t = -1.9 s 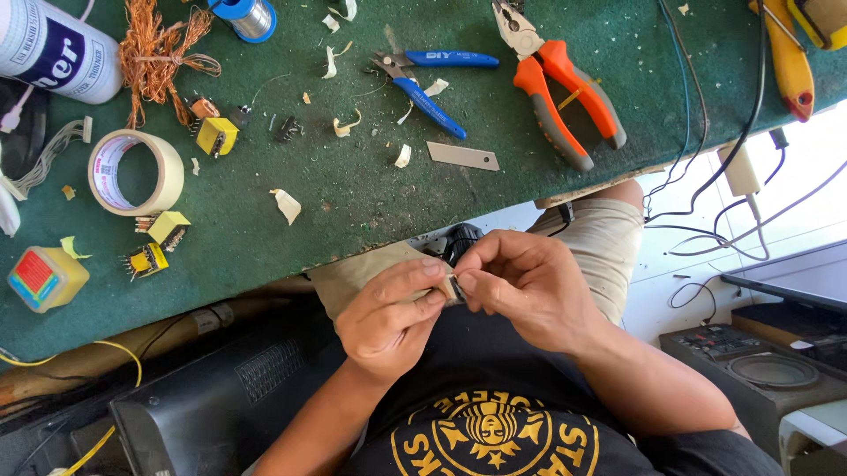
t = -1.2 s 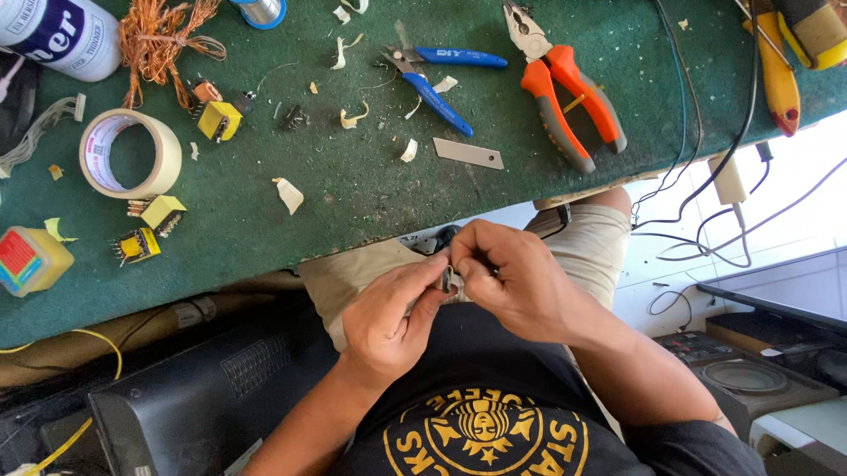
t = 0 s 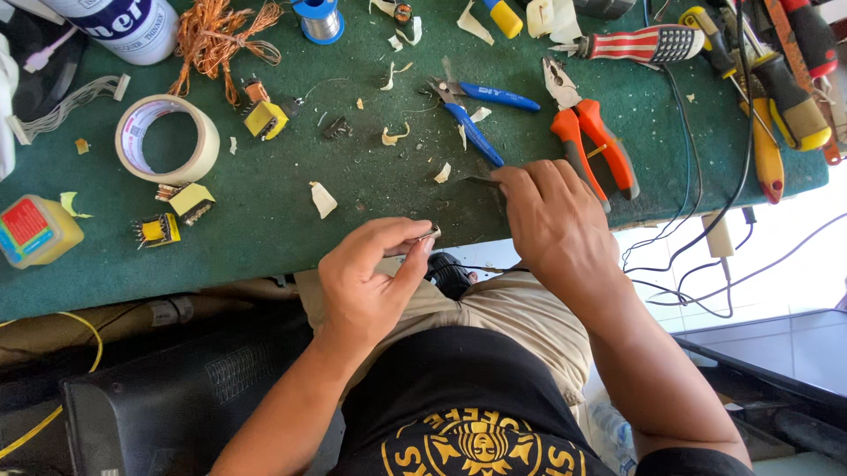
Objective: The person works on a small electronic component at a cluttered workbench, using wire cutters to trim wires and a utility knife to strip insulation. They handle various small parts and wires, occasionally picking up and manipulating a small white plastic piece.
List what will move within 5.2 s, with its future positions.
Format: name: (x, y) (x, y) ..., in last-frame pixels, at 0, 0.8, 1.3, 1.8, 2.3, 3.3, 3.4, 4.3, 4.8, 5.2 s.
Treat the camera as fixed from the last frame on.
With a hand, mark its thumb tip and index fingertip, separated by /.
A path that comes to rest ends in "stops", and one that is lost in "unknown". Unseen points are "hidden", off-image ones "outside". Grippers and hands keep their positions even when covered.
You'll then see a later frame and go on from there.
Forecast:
small transformer bobbin with white tape and copper winding: (427, 234) (436, 215) (437, 220) (447, 233) (449, 236) (447, 232) (449, 232) (436, 214) (447, 225) (452, 235)
blue-handled wire cutters: (470, 107) (470, 107) (474, 102) (522, 226) (496, 234) (485, 224) (481, 223) (524, 211) (526, 246) (521, 254)
left hand: (432, 239)/(427, 224) (430, 213)/(437, 211) (419, 222)/(436, 224) (433, 235)/(437, 238) (440, 246)/(445, 243) (443, 242)/(445, 239) (443, 241)/(446, 236) (434, 225)/(426, 197) (441, 240)/(429, 216) (450, 247)/(439, 225)
right hand: (503, 184)/(501, 177) (498, 180)/(493, 170) (493, 133)/(491, 77) (498, 240)/(501, 206) (498, 245)/(478, 225) (478, 230)/(469, 217) (471, 228)/(468, 213) (499, 219)/(510, 186) (495, 249)/(505, 199) (497, 261)/(490, 226)

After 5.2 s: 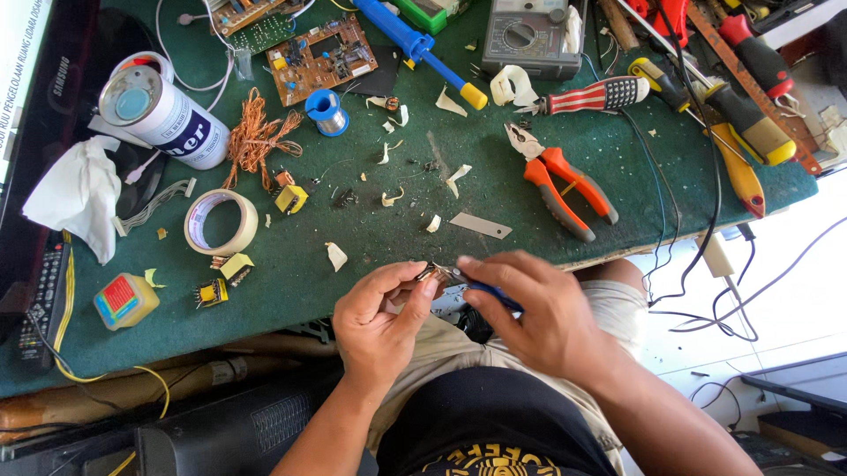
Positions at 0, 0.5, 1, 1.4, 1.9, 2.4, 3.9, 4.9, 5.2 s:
small transformer bobbin with white tape and copper winding: (431, 275) (446, 282) (444, 297) (461, 300) (433, 283) (427, 277) (424, 287) (443, 294) (438, 289)
blue-handled wire cutters: (482, 284) (511, 284) (479, 300) (488, 255) (504, 238) (473, 226) stops
left hand: (431, 286)/(420, 268) (446, 298)/(435, 280) (459, 308)/(448, 302) (454, 304)/(453, 276) (443, 301)/(436, 264) (438, 296)/(417, 264) (430, 294)/(409, 291) (426, 293)/(437, 280) (421, 294)/(432, 279)
right hand: (467, 293)/(458, 264) (478, 291)/(494, 261) (475, 299)/(480, 275) (472, 286)/(474, 265) (484, 261)/(487, 235) (464, 238)/(460, 195) (452, 282)/(454, 266) (459, 283)/(457, 287) (457, 284)/(454, 288)

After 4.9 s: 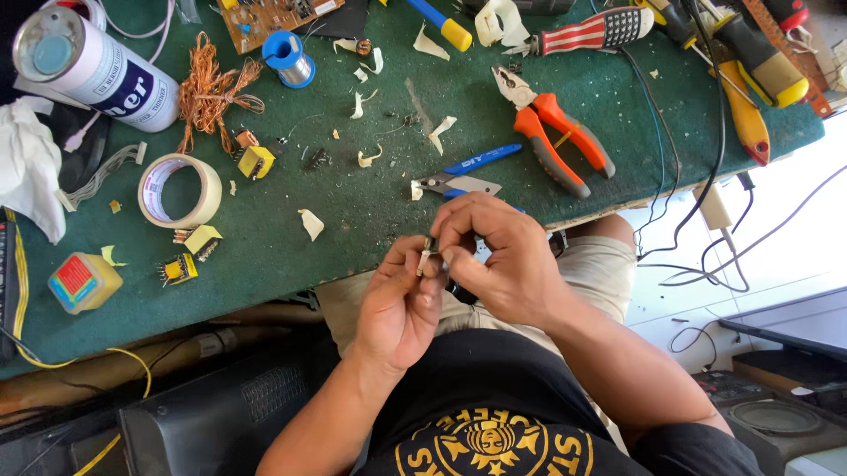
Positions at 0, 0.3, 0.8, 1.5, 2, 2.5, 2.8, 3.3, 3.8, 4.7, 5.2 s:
small transformer bobbin with white tape and copper winding: (430, 260) (424, 256) (406, 254) (429, 255) (432, 254) (446, 272) (456, 284) (410, 244) (423, 259) (395, 256) (381, 255)
left hand: (412, 259)/(423, 245) (407, 260)/(417, 244) (396, 256)/(403, 236) (421, 269)/(419, 250) (427, 262)/(413, 252) (437, 282)/(432, 274) (445, 292)/(443, 282) (408, 247)/(405, 245) (420, 262)/(424, 266) (407, 297)/(397, 288) (372, 256)/(358, 253)
right hand: (447, 249)/(445, 253) (444, 249)/(442, 255) (442, 253)/(442, 222) (439, 243)/(440, 244) (450, 256)/(451, 241) (457, 249)/(457, 252) (454, 249)/(460, 258) (483, 269)/(483, 271) (450, 261)/(439, 238) (522, 226)/(515, 231) (527, 258)/(522, 261)

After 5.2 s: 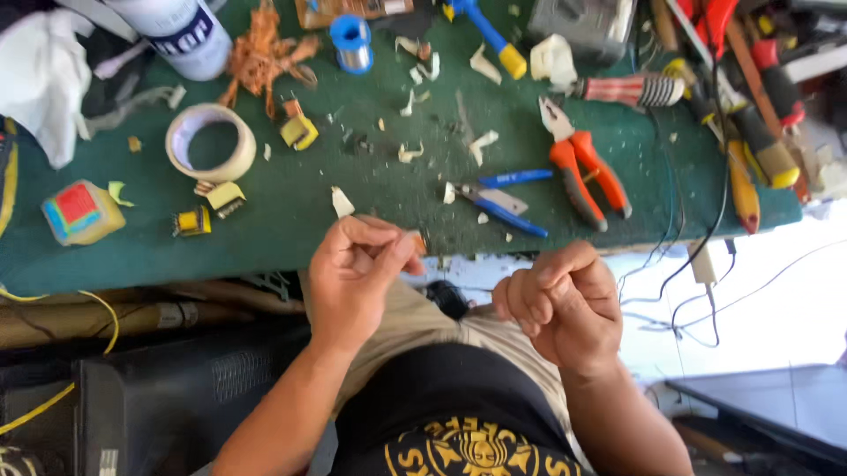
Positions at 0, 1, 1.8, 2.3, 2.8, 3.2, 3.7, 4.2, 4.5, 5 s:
small transformer bobbin with white tape and copper winding: (417, 245) hidden hidden hidden (345, 197) (445, 200) hidden hidden hidden (405, 208)
left hand: (407, 244)/(394, 239) (399, 254)/(386, 261) (426, 297)/(427, 275) (382, 251)/(407, 231) (340, 199)/(346, 164) (425, 202)/(445, 180) (388, 177)/(377, 175) (361, 214)/(369, 194) (271, 160)/(286, 172) (413, 219)/(408, 186)
right hand: (563, 272)/(558, 274) (484, 309)/(490, 322) (596, 181)/(562, 178) (648, 97)/(643, 85) (629, 169)/(610, 119) (486, 215)/(480, 210) unknown

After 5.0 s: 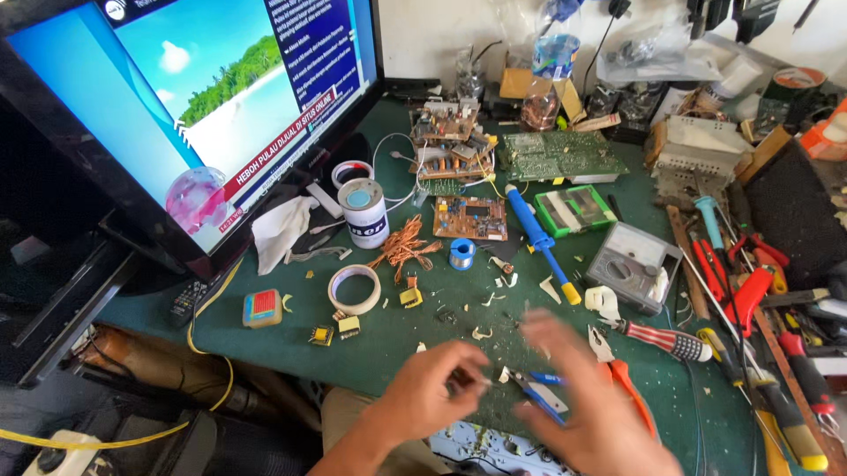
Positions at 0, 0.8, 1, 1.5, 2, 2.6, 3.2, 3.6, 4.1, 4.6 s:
small transformer bobbin with white tape and copper winding: (476, 381) hidden hidden hidden (464, 331) (493, 365) (478, 380) (476, 377) (453, 347) (450, 376)
left hand: (480, 390)/(483, 365) (464, 384)/(448, 365) (459, 364)/(447, 356) (430, 358)/(423, 348) (454, 339)/(441, 322) (489, 370)/(479, 345) (477, 391)/(481, 364) (476, 378)/(480, 365) (449, 341)/(450, 335) (446, 357)/(437, 353)
right hand: (529, 408)/(531, 327) (529, 399)/(532, 407) (546, 419)/(549, 440) (581, 403)/(579, 404) (590, 401)/(592, 355) (525, 356)/(523, 355) (554, 368)/(554, 361) (576, 360)/(575, 355) (520, 427)/(510, 431) (570, 421)/(564, 415)

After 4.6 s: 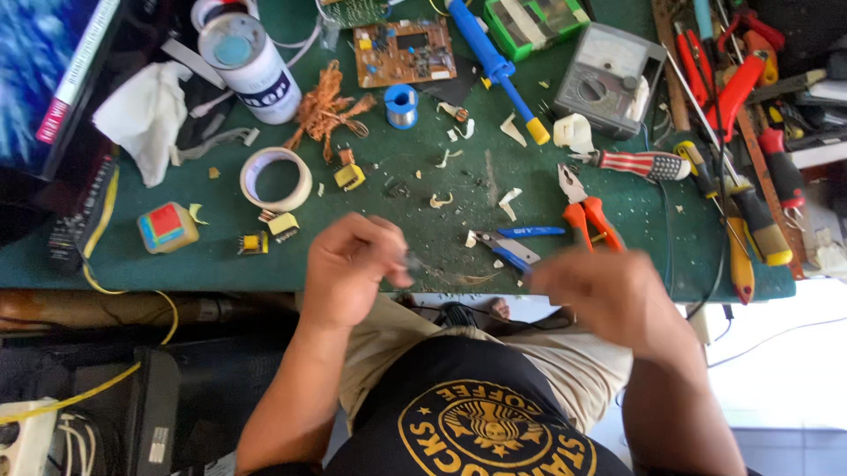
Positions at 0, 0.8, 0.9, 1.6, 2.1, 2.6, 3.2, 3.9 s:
small transformer bobbin with white tape and copper winding: (410, 262) (468, 295) (471, 306) (450, 320) (434, 332) (451, 352) (469, 374) (405, 376)
left hand: (401, 241)/(389, 240) (462, 297)/(462, 272) (466, 311)/(466, 287) (448, 339)/(443, 340) (423, 328)/(422, 327) (377, 288)/(384, 301) (460, 371)/(455, 369) (403, 373)/(401, 366)
right hand: (549, 279)/(541, 273) (486, 340)/(492, 267) (476, 332)/(475, 298) (504, 340)/(493, 338) (534, 332)/(511, 323) (550, 374)/(548, 389) (477, 380)/(467, 357) (505, 342)/(505, 344)

